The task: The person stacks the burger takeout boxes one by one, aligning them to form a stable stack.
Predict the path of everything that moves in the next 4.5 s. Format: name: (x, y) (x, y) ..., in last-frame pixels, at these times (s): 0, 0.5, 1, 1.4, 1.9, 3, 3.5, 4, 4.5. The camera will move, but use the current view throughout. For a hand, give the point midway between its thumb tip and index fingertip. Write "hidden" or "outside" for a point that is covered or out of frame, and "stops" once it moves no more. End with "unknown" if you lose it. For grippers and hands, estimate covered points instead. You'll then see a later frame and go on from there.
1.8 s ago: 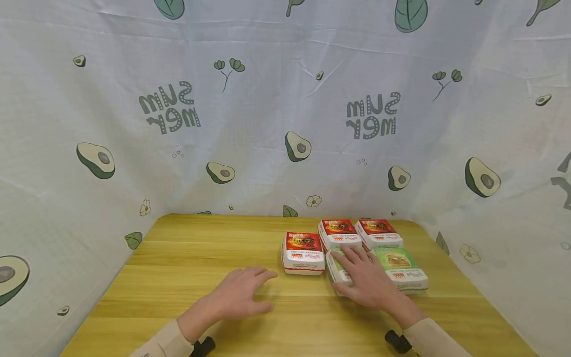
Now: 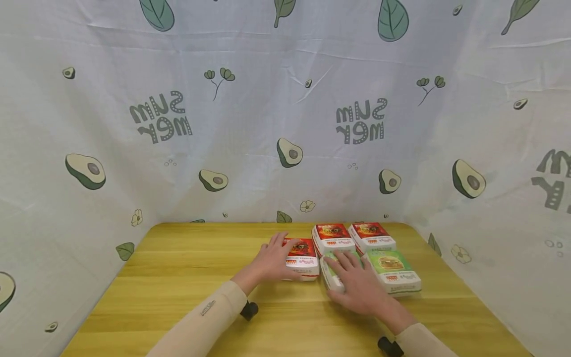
red and white burger box: (300, 259) (299, 258) (290, 260) (279, 261) (267, 260) stops
left hand: (313, 260) (310, 261) (301, 262) (290, 263) (277, 261) stops

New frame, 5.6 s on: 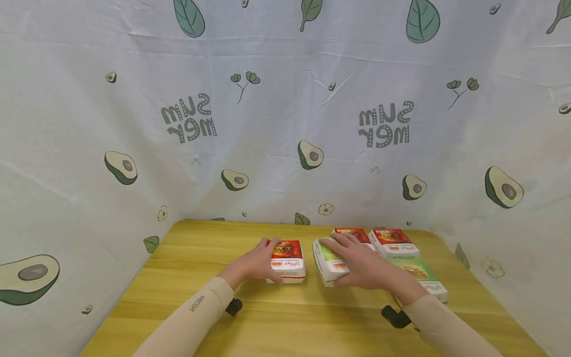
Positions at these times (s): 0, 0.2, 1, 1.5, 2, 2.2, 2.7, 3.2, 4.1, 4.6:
green and white burger box: (336, 261) (332, 259) (316, 248) (311, 247) (306, 246) (305, 246) (302, 246) (298, 248) stops
right hand: (336, 265) (333, 263) (317, 253) (311, 250) (306, 248) (304, 248) (302, 247) stops

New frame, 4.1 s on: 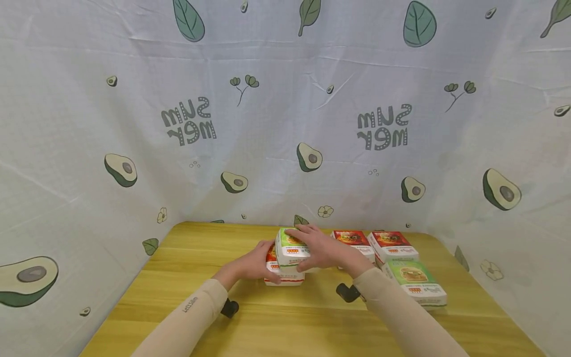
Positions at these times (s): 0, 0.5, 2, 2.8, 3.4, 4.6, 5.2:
left hand: (291, 261) (292, 262) (293, 263) (293, 262) (293, 261) (289, 254) (290, 247)

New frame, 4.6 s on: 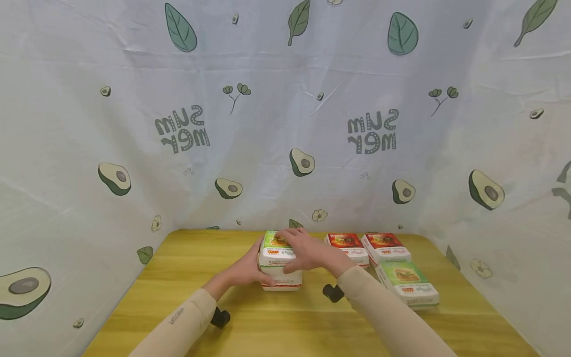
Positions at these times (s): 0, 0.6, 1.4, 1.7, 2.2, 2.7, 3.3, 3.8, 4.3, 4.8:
right hand: (288, 255) (288, 254) (288, 255) (288, 255) (288, 255) (288, 255) (288, 255) (288, 255) (289, 255) (301, 254)

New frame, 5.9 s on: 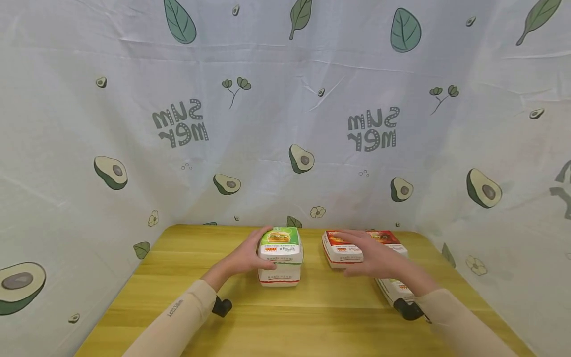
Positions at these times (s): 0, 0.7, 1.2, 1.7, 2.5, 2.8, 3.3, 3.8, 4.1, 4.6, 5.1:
green and white burger box: (402, 285) (402, 285) (402, 285) (402, 285) (402, 285) (404, 282) (403, 282) (403, 284) (403, 286) (393, 284) (384, 278)
right hand: (349, 256) (372, 264) (385, 270) (399, 275) (409, 280) (410, 283) (411, 286) (410, 287) (410, 289) (402, 286) (391, 279)

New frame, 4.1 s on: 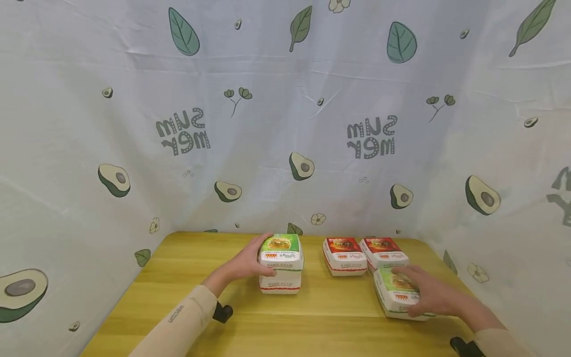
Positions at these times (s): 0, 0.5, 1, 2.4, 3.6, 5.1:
green and white burger box: (403, 292) (394, 289) (384, 283) (366, 264) (343, 248) (316, 235)
right hand: (411, 296) (403, 292) (392, 286) (375, 266) (356, 249) (327, 235)

